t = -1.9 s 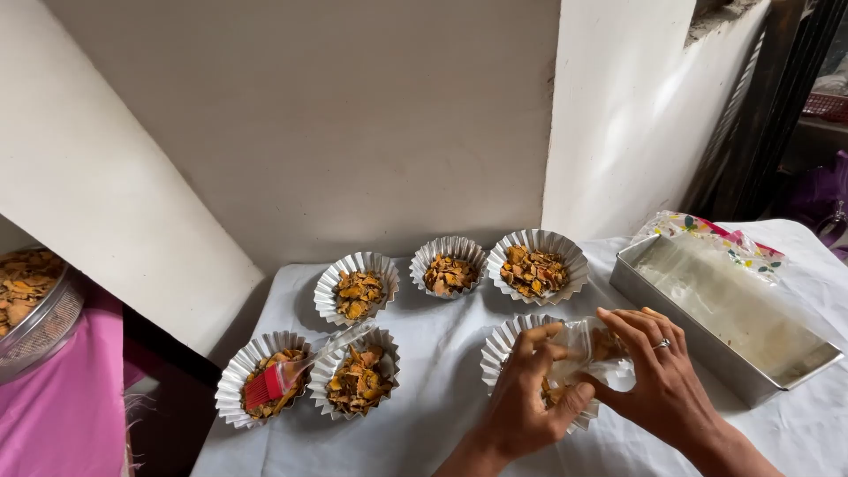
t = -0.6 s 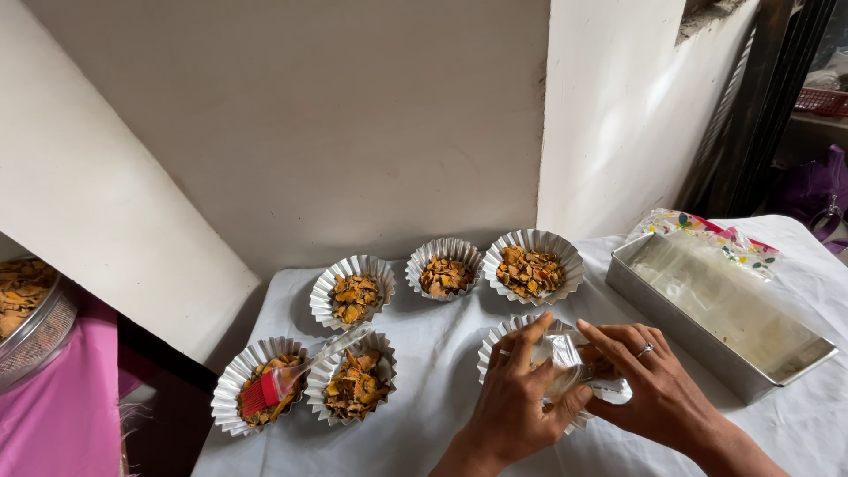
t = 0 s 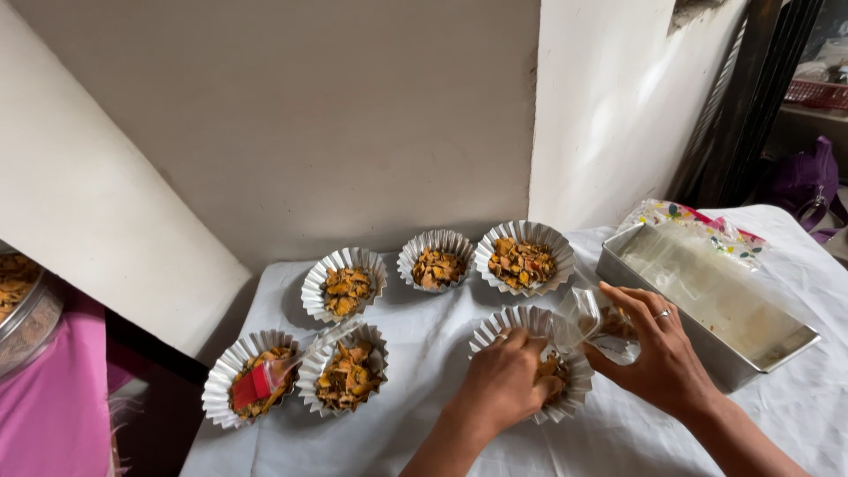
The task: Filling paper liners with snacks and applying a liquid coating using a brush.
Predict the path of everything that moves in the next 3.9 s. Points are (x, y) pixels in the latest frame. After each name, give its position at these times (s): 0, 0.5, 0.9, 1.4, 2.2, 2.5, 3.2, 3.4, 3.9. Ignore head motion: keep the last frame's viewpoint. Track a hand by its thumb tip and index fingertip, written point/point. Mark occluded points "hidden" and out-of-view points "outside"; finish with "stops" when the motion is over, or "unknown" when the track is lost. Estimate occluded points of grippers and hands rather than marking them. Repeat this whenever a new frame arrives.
small clear plastic bag of snacks: (596, 322) (582, 339) (577, 337) (575, 343) (583, 340) (581, 335) (581, 346) stops
left hand: (559, 385)/(548, 341) (541, 380)/(538, 372) (536, 343)/(526, 339) (539, 335)/(539, 315) (571, 355)/(558, 331) (575, 361)/(565, 326) (547, 358)/(557, 343) (561, 370)/(557, 343) (539, 342)/(539, 340)
right hand: (590, 351)/(605, 289) (581, 364)/(584, 301) (576, 367)/(582, 304) (566, 376)/(576, 308) (567, 368)/(583, 303) (570, 370)/(586, 306) (561, 377)/(581, 308) (563, 377)/(573, 313) (562, 374)/(577, 306)

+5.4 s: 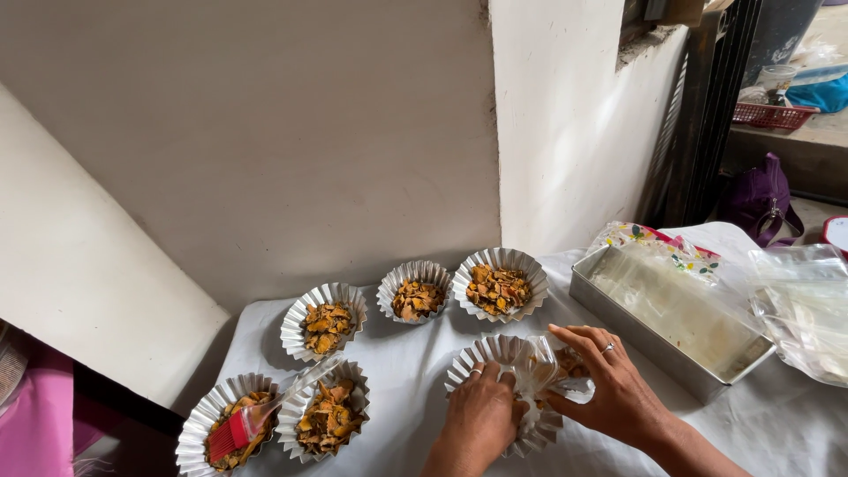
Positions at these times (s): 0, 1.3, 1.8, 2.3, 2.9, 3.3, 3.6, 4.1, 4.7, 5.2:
small clear plastic bag of snacks: (551, 368) (553, 376) (548, 368) (566, 346) (556, 357) (553, 367) stops
left hand: (527, 413)/(509, 387) (530, 363)/(527, 354) (513, 360)/(521, 336) (520, 411)/(513, 390) (514, 400)/(511, 393) (511, 357)/(502, 352) (532, 364)/(524, 353) (540, 380)/(540, 351) (477, 430)/(480, 430) (534, 422)/(520, 393)
right hand: (543, 397)/(552, 330) (536, 405)/(546, 336) (540, 400)/(546, 335) (556, 377)/(569, 318) (552, 388)/(558, 324) (544, 400)/(549, 334) (539, 403)/(549, 336) (547, 401)/(551, 336) stops

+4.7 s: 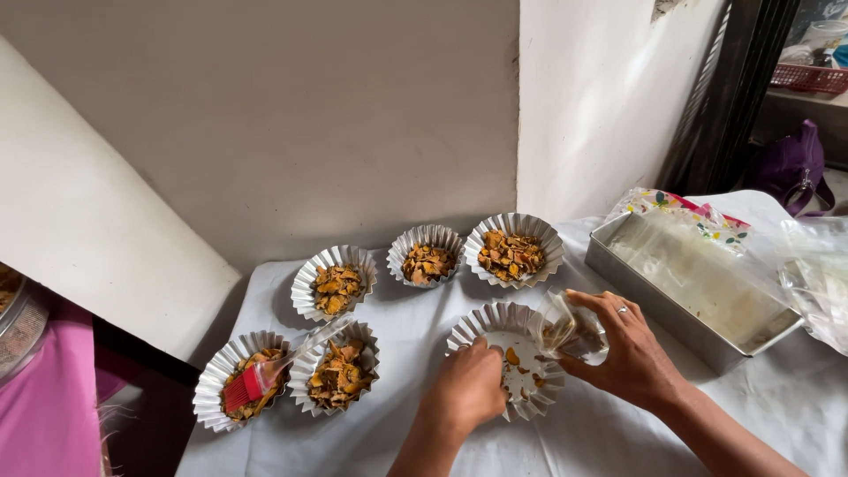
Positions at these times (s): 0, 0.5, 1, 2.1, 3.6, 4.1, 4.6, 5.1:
left hand: (485, 393)/(488, 394) (542, 387)/(529, 359) (527, 381)/(530, 372) (537, 326)/(541, 304) (521, 383)/(522, 365) (531, 386)/(534, 367) (517, 351)/(514, 349) (527, 331)/(533, 313)

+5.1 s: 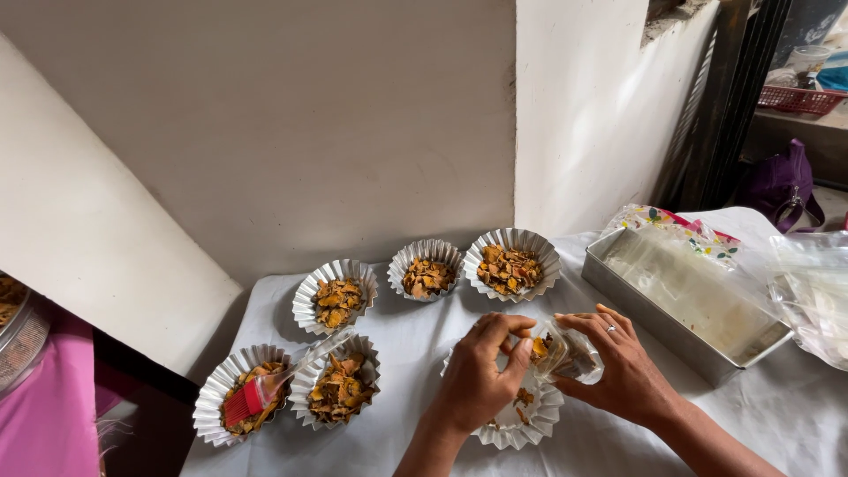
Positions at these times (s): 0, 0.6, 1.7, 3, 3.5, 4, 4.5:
left hand: (525, 344)/(532, 326) (490, 411)/(512, 393) (513, 394)/(519, 392) (519, 403)/(523, 403) (534, 343)/(535, 330) (563, 382)/(557, 353) (546, 355)/(550, 348)
right hand: (553, 381)/(557, 323) (552, 381)/(561, 321) (554, 377)/(562, 320) (553, 377)/(565, 319) (550, 379)/(559, 321) (554, 383)/(563, 322) (587, 333)/(566, 325)

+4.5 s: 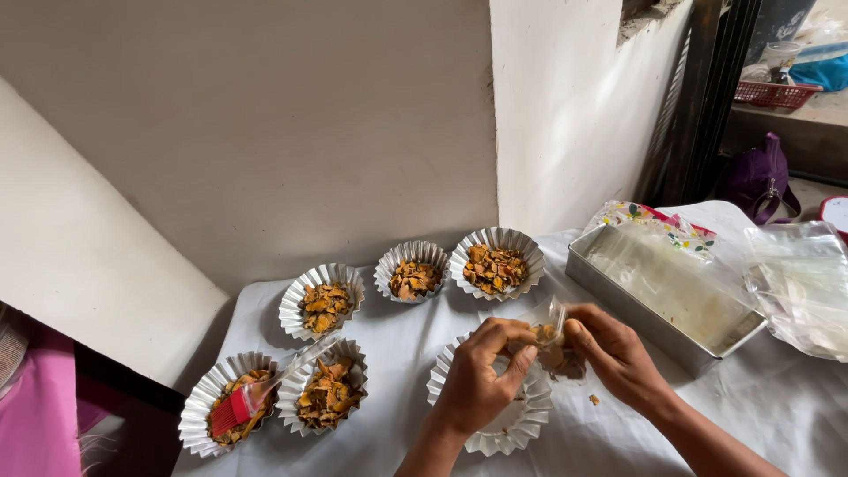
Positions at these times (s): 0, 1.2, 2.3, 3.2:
small clear plastic bag of snacks: (559, 347) (565, 366) (565, 388) (565, 389)
left hand: (532, 351)/(535, 343) (554, 376)/(546, 353) (547, 359)/(532, 375) (552, 362)/(523, 374)
right hand: (572, 328)/(552, 321) (568, 344)/(554, 337) (565, 360)/(553, 365) (566, 358)/(563, 366)

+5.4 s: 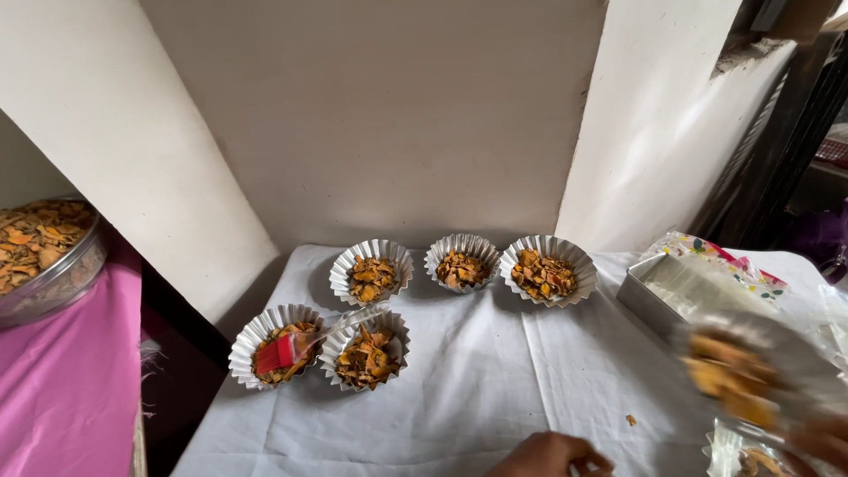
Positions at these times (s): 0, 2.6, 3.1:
fluted metal mold with large chips: (753, 371) (482, 361) (482, 361)
small fluted metal mold with snacks: (461, 264) (388, 265) (382, 272)
left hand: outside/(610, 471) (428, 297)/(421, 278) (348, 356)/(343, 337)
right hand: (719, 441)/(708, 418) (695, 473)/(672, 434) (554, 311)/(549, 315)

